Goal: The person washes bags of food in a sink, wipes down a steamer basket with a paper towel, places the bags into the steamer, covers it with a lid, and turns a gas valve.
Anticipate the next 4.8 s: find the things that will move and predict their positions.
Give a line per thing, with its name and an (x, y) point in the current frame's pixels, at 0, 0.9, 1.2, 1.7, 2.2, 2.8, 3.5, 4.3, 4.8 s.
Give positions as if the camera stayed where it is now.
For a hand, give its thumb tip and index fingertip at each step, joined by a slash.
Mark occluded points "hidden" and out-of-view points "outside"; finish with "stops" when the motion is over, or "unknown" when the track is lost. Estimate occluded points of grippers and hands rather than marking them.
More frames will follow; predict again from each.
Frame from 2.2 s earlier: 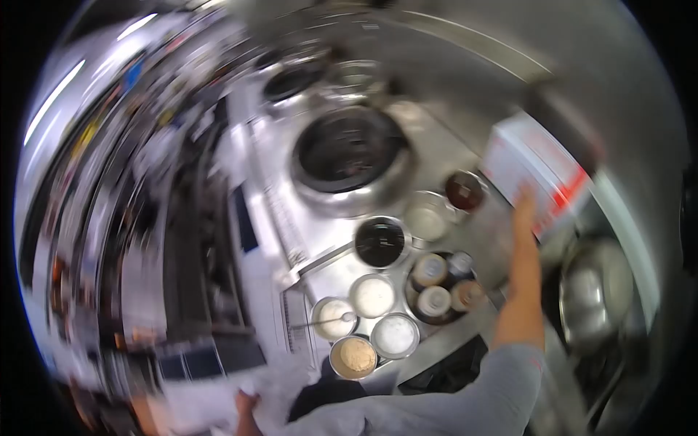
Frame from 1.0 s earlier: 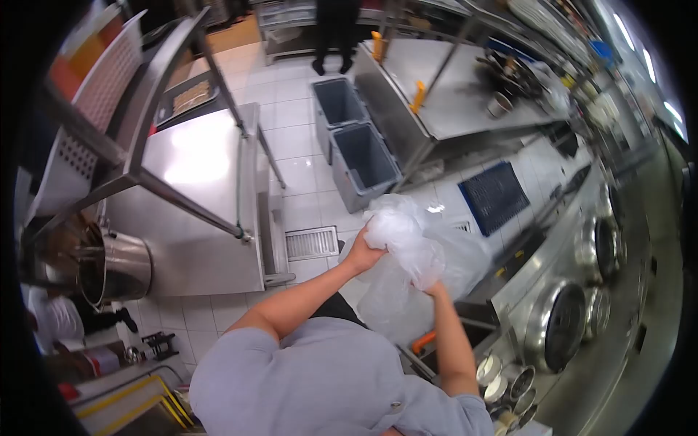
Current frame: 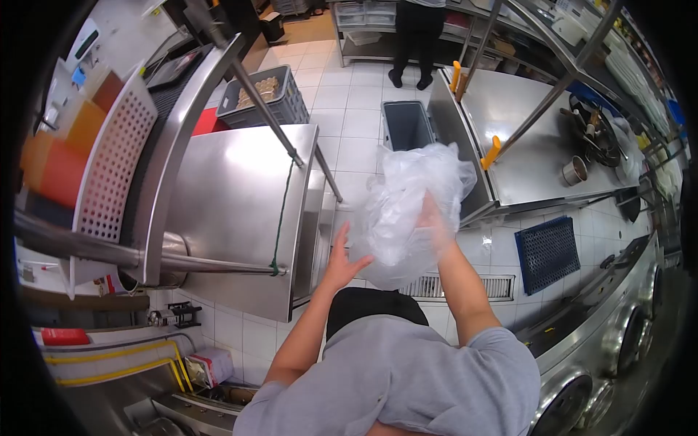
clear plastic bin liner: (406, 213) (426, 177) (420, 180) (428, 188) (421, 187) (415, 193) (408, 188) (409, 193) (415, 193)
grey plastic bin: (408, 173) (408, 173) (408, 173) (408, 173) (408, 173) (408, 173) (408, 186) (414, 194) (422, 193)
left hand: (372, 259)/(346, 224) (415, 173)/(397, 161) (399, 174)/(397, 181) (412, 186)/(426, 178) (392, 192)/(400, 181) (387, 194)/(379, 185) (378, 176)/(376, 184) (362, 205)/(357, 208) (392, 196)/(400, 204)
right hand: (415, 200)/(417, 197) (426, 161)/(434, 168) (422, 193)/(431, 197) (408, 217)/(420, 216) (440, 229)/(454, 224) (439, 226)/(442, 227) (426, 160)/(430, 167) (437, 200)/(443, 197) (458, 225)/(449, 227)

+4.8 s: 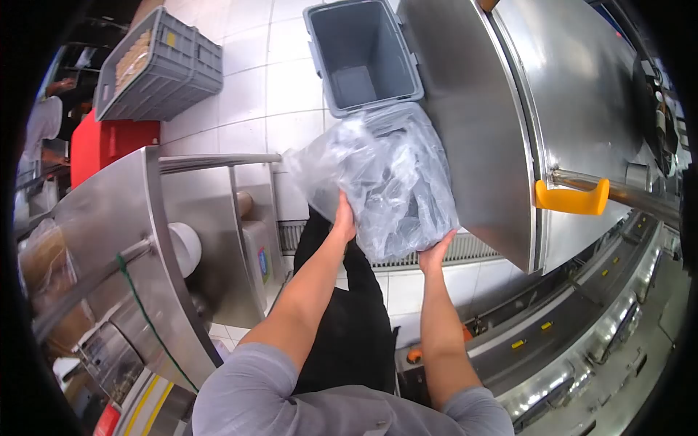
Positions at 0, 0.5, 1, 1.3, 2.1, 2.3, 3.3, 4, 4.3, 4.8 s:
left hand: (342, 187)/(359, 188) (316, 291)/(309, 287) (284, 415)/(281, 406) outside outside outside outside outside outside outside
right hand: (457, 233)/(440, 222) (410, 295)/(420, 296) (290, 381)/(287, 365) (281, 430)/(278, 422) (226, 397)/(224, 390) (211, 404)/(213, 396) outside outside outside outside

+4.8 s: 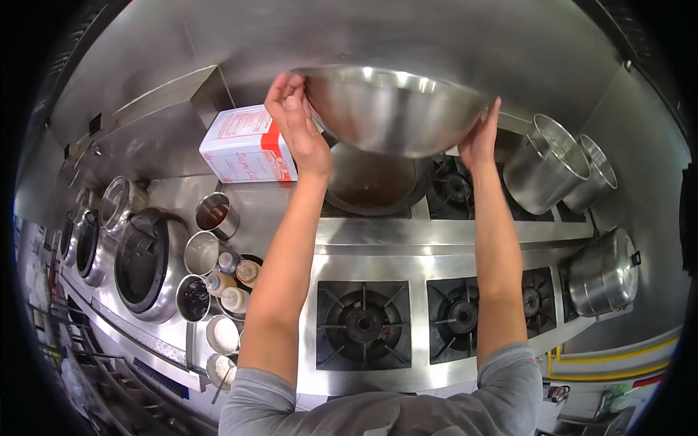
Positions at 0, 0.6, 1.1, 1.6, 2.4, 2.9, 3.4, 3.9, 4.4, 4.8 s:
large steel mixing bowl: (393, 109) (270, 118) (240, 105) (240, 105) hidden hidden hidden hidden hidden hidden
left hand: (283, 97)/(283, 74) (184, 134)/(191, 130) (187, 152)/(201, 152) (219, 145)/(229, 150) (448, 396)/(461, 373) outside outside outside outside outside/(508, 429)
right hand: (502, 102)/(466, 90) (318, 102)/(324, 100) (326, 112)/(309, 112) (465, 265)/(445, 258) outside outside outside outside outside outside

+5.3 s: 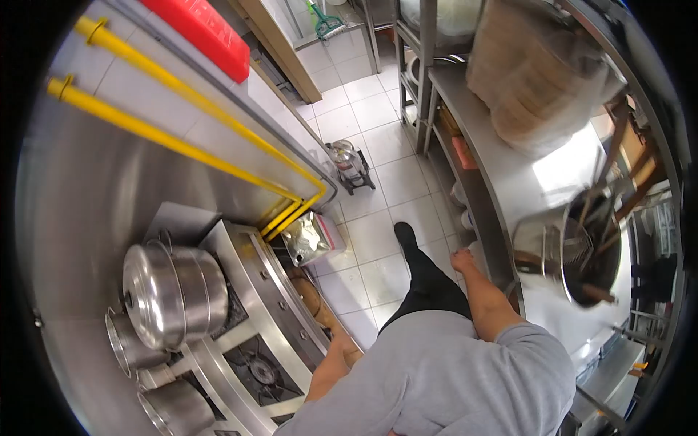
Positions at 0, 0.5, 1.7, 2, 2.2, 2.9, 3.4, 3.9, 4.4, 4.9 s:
left hand: (353, 329)/(349, 328) (318, 226)/(313, 225) (303, 89)/(298, 82) (319, 83)/(313, 79) (321, 76)/(315, 72) (322, 75)/(318, 76) (327, 42)/(325, 45) outside outside outside
right hand: (451, 252)/(458, 252) (380, 136)/(386, 138) (403, 100)/(409, 103) (402, 95)/(407, 100) (399, 88)/(404, 93) (373, 64)/(378, 71) (369, 42)/(375, 48) outside outside (407, 1)/(411, 2)

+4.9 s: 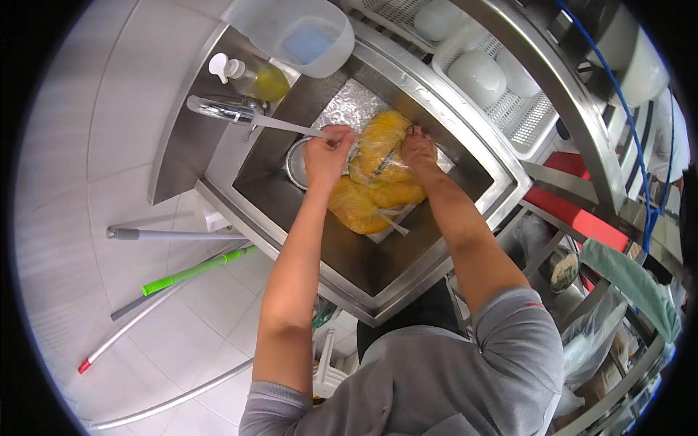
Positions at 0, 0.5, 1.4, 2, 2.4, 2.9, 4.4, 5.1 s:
bag of yellow food with dark label: (387, 148) (391, 147) (474, 215) (449, 251) (444, 256) (450, 227) (487, 244) (494, 264)
bag of yellow food: (358, 206) (358, 206) (358, 206) (352, 203) (354, 199) (337, 220) (417, 218) (438, 237)
left hand: (349, 135)/(347, 131) (327, 164)/(324, 152) (374, 168)/(366, 161) (382, 200)/(377, 205) (369, 198)/(369, 201) (361, 209)/(369, 219) (421, 264)/(425, 269) (428, 236)/(429, 244)
right hand: (405, 144)/(409, 130) (403, 141)/(407, 142) (471, 241)/(473, 227) (472, 252)/(469, 247) (470, 250)/(466, 254) (433, 219)/(441, 212) (486, 254)/(484, 227) (501, 272)/(500, 252)

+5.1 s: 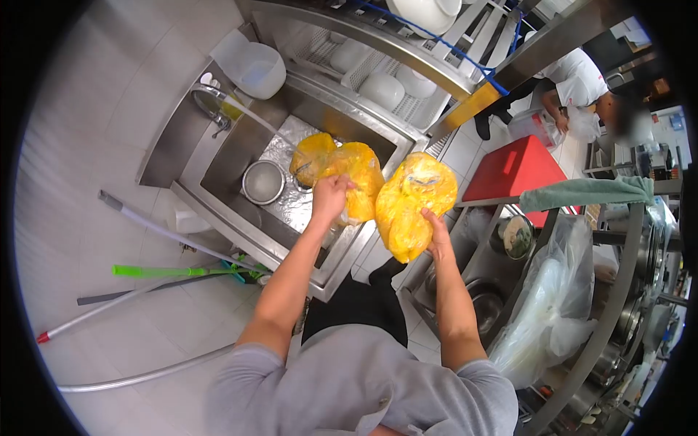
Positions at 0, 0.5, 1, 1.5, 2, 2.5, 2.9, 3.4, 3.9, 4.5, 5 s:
bag of yellow food with dark label: (414, 203) (447, 217) (434, 275) (454, 277) (459, 275) (481, 296) (476, 310) (476, 310) (476, 310) hidden hidden
bag of yellow food: (353, 181) (317, 177) (321, 163) (320, 162) (320, 162) (320, 162) (320, 162) (320, 162) (320, 162) (313, 159) (323, 165)
bag of yellow food: (312, 156) (312, 156) hidden hidden hidden hidden hidden hidden hidden hidden (292, 124)
stack of steel bowls: (485, 308) (485, 308) (485, 308) (485, 308) (472, 306) (480, 323) (481, 319) (485, 306) (496, 300) hidden hidden
left hand: (343, 177)/(348, 188) (305, 172)/(308, 175) (309, 149)/(305, 149) (442, 270)/(435, 262) (445, 274)/(442, 266) (475, 298)/(473, 289) (464, 307)/(467, 298) (378, 206)/(377, 197) (288, 127)/(290, 129) (243, 158)/(245, 157) (297, 158)/(297, 154)
right hand: (425, 210)/(421, 200) (454, 229)/(452, 220) (436, 279)/(434, 275) (452, 285)/(448, 276) (467, 322)/(456, 312) (477, 332)/(472, 326) (478, 329)/(476, 323) (474, 317)/(471, 314) (482, 262)/(477, 267) (311, 165)/(320, 157) (324, 163)/(329, 157)

